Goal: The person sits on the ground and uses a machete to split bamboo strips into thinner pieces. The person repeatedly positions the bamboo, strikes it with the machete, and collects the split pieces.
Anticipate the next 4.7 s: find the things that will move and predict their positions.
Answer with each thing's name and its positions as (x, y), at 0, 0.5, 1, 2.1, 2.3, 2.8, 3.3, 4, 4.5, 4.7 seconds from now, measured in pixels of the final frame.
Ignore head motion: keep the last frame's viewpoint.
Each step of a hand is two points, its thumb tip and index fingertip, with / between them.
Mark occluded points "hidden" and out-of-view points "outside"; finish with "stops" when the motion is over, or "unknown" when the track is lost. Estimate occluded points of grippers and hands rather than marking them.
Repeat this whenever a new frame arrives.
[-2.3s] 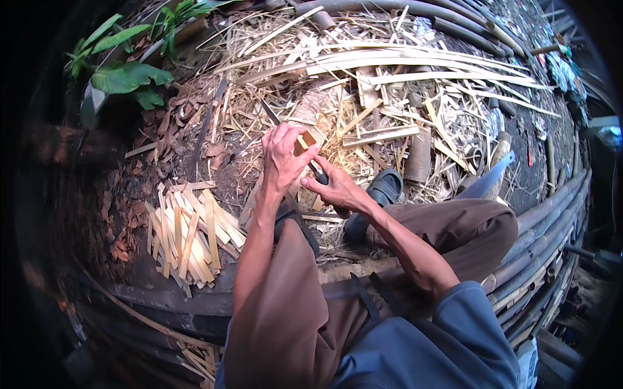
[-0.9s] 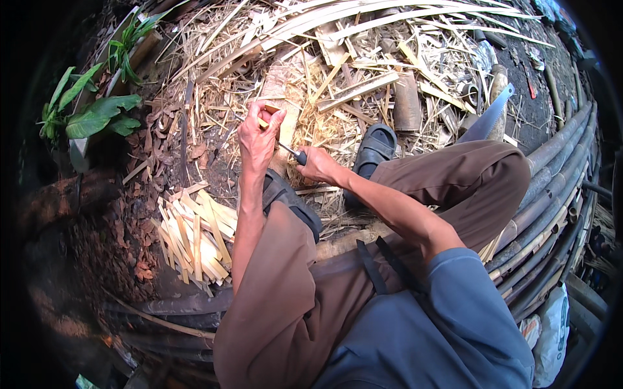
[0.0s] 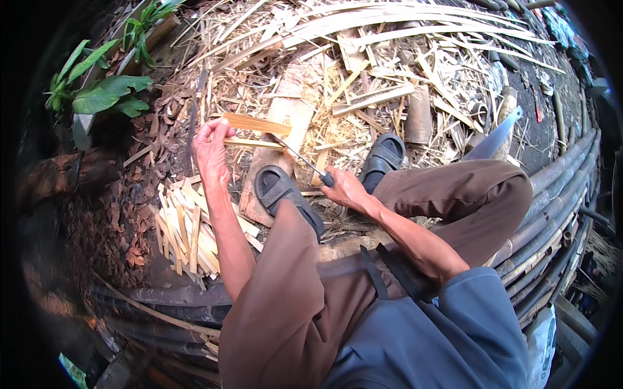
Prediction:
black-handled machete: (306, 161) (296, 166) (279, 161) (303, 149) (307, 147) (297, 147) (274, 111) (282, 115) (277, 127) (277, 127)
short pale bamboo slat: (253, 143) (249, 159) (249, 159) (249, 159) (249, 159) (213, 159) (274, 146) (280, 132) (274, 137) (274, 136)
thin yellow bamboo strip: (256, 124) (231, 146) (247, 140) (192, 229) (206, 227) stops
left hand: (228, 121)/(226, 119) (223, 155)/(222, 152) (220, 150)/(232, 150) (179, 226)/(169, 233) (238, 181)/(225, 167) (200, 150)/(207, 148) (280, 152)/(270, 147) (294, 140)/(286, 130) (292, 144)/(278, 119) (285, 142)/(288, 122)
right hand: (323, 186)/(327, 177) (315, 199)/(327, 190) (299, 181)/(312, 178) (318, 169)/(324, 170) (320, 167)/(328, 172) (305, 177)/(317, 177) (283, 148)/(296, 140) (302, 144)/(297, 128) (298, 143)/(302, 164) (300, 141)/(304, 161)

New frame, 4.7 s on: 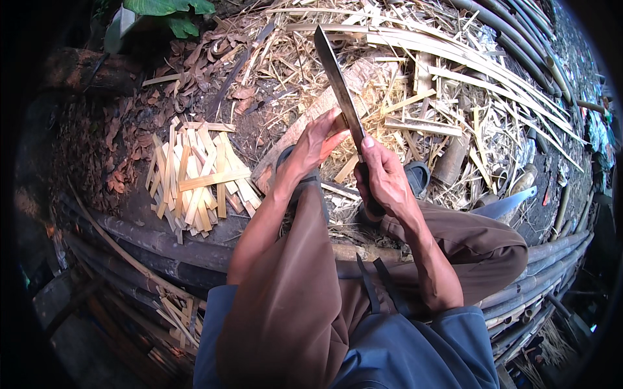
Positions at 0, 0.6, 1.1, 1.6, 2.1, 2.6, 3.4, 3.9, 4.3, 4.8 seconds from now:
black-handled machete: (349, 114) (342, 95) (327, 93) (341, 107) (327, 125) (338, 127) (355, 141) (295, 157) (321, 153) (330, 157)
short pale bamboo slat: (340, 121) (340, 111) (328, 115) (338, 109) (331, 108) (344, 93) (295, 116) stops
thin pale bamboo strip: hidden hidden hidden hidden hidden hidden (291, 94) (297, 130) stops
left hand: (343, 131)/(348, 112) (342, 125)/(342, 107) (301, 142)/(287, 117) (281, 139)/(279, 128) (349, 126)/(330, 90) (362, 94)/(351, 92) (252, 77)/(251, 88) (267, 125)/(276, 136) stops
right hand: (368, 139)/(357, 159) (358, 141)/(351, 118) (349, 143)/(345, 116) (351, 137)/(353, 115) (334, 140)/(340, 128) (343, 148)/(345, 138) (357, 186)/(370, 177) (317, 188)/(321, 185) (328, 183)/(334, 187) (336, 181)/(338, 186)

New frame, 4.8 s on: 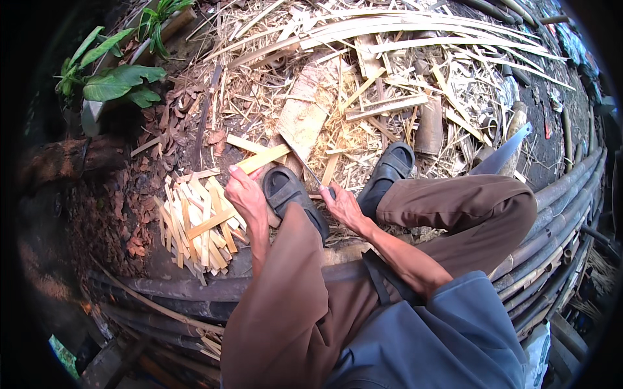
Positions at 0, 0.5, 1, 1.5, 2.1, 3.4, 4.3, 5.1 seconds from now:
black-handled machete: (308, 167) (313, 163) (310, 164) (300, 127) (296, 130) (285, 121) (272, 127) (315, 129)
short pale bamboo slat: (250, 146) (250, 146) (257, 150) (262, 141) (299, 146) (294, 133) (283, 148) (311, 151)
thin pale bamboo strip: (261, 159) (195, 195) (203, 210) stops
left hand: (234, 164)/(251, 166) (170, 189)/(166, 183) (252, 138)/(227, 142) (259, 136)/(257, 126) (285, 137)/(294, 148) (282, 132)/(298, 137) (255, 157)/(266, 146) (336, 160)/(325, 164)
right hand: (319, 188)/(326, 192) (331, 184)/(335, 189) (331, 183)/(338, 193) (316, 168)/(315, 142) (316, 147)/(316, 166) (308, 153)/(301, 137) (303, 161)/(297, 144) (335, 176)/(335, 170)

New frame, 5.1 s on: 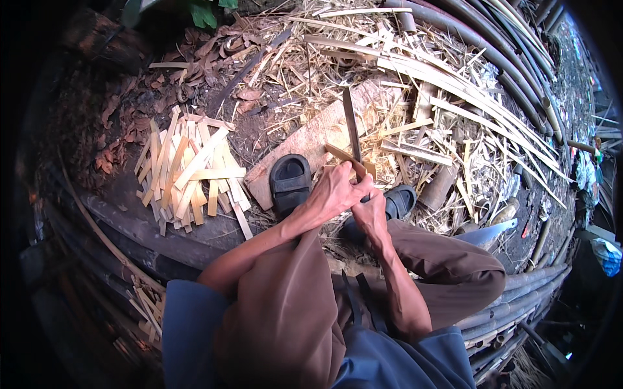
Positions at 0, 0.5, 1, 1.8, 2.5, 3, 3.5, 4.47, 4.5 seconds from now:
black-handled machete: (354, 141) (350, 141) (357, 144) (355, 147) (334, 153) (367, 167) (370, 181) (323, 184) (325, 180)
short pale bamboo slat: (349, 160) (349, 158) (356, 164) (342, 164) (339, 159) (353, 118) (343, 139) stops
thin pale bamboo strip: hidden hidden hidden hidden hidden (297, 132) (296, 137) (294, 150) (296, 150)
left hand: (371, 180)/(353, 177) (361, 185)/(360, 177) (364, 197)/(358, 194) (394, 203)/(382, 185) (388, 197)/(376, 173) (259, 102)/(266, 96) (261, 112)/(265, 108) (272, 143)/(278, 143) (271, 142)/(278, 142)
right hand: (351, 192)/(351, 186) (351, 186)/(355, 180) (356, 192)/(359, 184) (364, 199)/(366, 185) (346, 189)/(343, 184) (365, 188)/(374, 180) (365, 201)/(375, 183) (328, 206)/(333, 211) (329, 206)/(334, 211)

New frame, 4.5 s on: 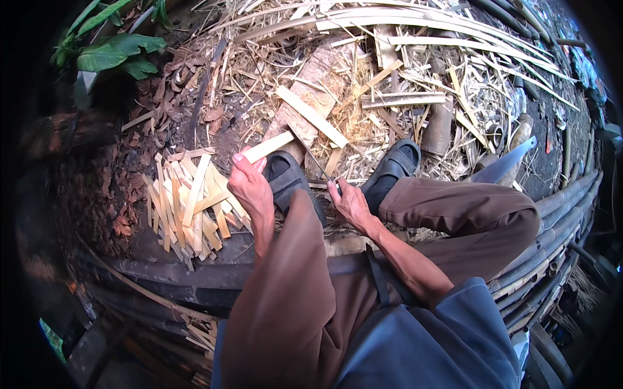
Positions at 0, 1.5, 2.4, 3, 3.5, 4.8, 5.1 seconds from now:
black-handled machete: (314, 161) (348, 131) (274, 158) (281, 147) (316, 141) (301, 151) (316, 148)
short pale bamboo slat: (311, 117) (314, 122) (266, 129) (265, 128) (257, 129) (270, 138) (270, 142)
thin pale bamboo strip: (266, 148) (200, 188) stops
left hand: (236, 153)/(248, 147) (290, 98)/(278, 91) (242, 142)/(255, 153) (246, 141)/(258, 141) (227, 138)/(238, 127) (252, 136)/(260, 136) (257, 138)/(266, 137)
right hand: (327, 185)/(336, 187) (356, 160)/(357, 170) (301, 191)/(315, 190) (317, 168)/(330, 176) (332, 163)/(340, 177) (320, 176)/(329, 177) (327, 173)/(334, 177)

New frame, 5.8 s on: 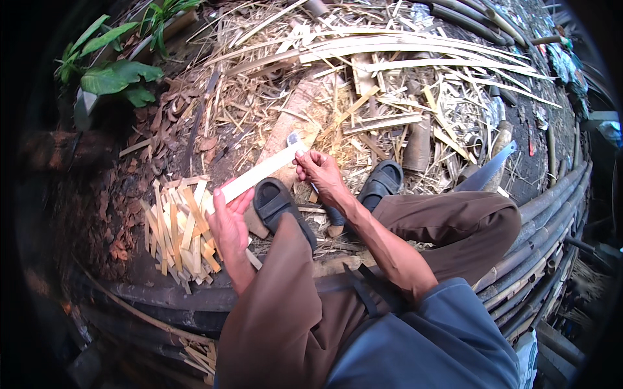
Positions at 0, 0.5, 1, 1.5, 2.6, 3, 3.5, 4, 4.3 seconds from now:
black-handled machete: (315, 188) (315, 188) (315, 188) (321, 166) (282, 142) (282, 159) (309, 167) (293, 166) (292, 166)
short pale bamboo slat: (255, 176) (202, 241) (193, 244) stops
thick bamboo piece with brown skin: (383, 124) (383, 124) (276, 93) (236, 134) (269, 148) (254, 115) (288, 145) (270, 156) (278, 156)
left hand: (209, 193)/(222, 183) (189, 236)/(174, 227) (299, 126)/(303, 113) (255, 135)/(250, 127) (271, 150)/(262, 131) (276, 72)/(279, 56) (266, 155)/(261, 144) (254, 168)/(250, 156) (266, 159)/(262, 147)
right hand: (303, 152)/(300, 161) (392, 117)/(390, 124) (330, 140)/(330, 134) (333, 199)/(335, 188) (310, 173)/(312, 160) (304, 181)/(306, 166) (312, 188)/(322, 185) (306, 194)/(315, 188) (312, 197)/(319, 194)

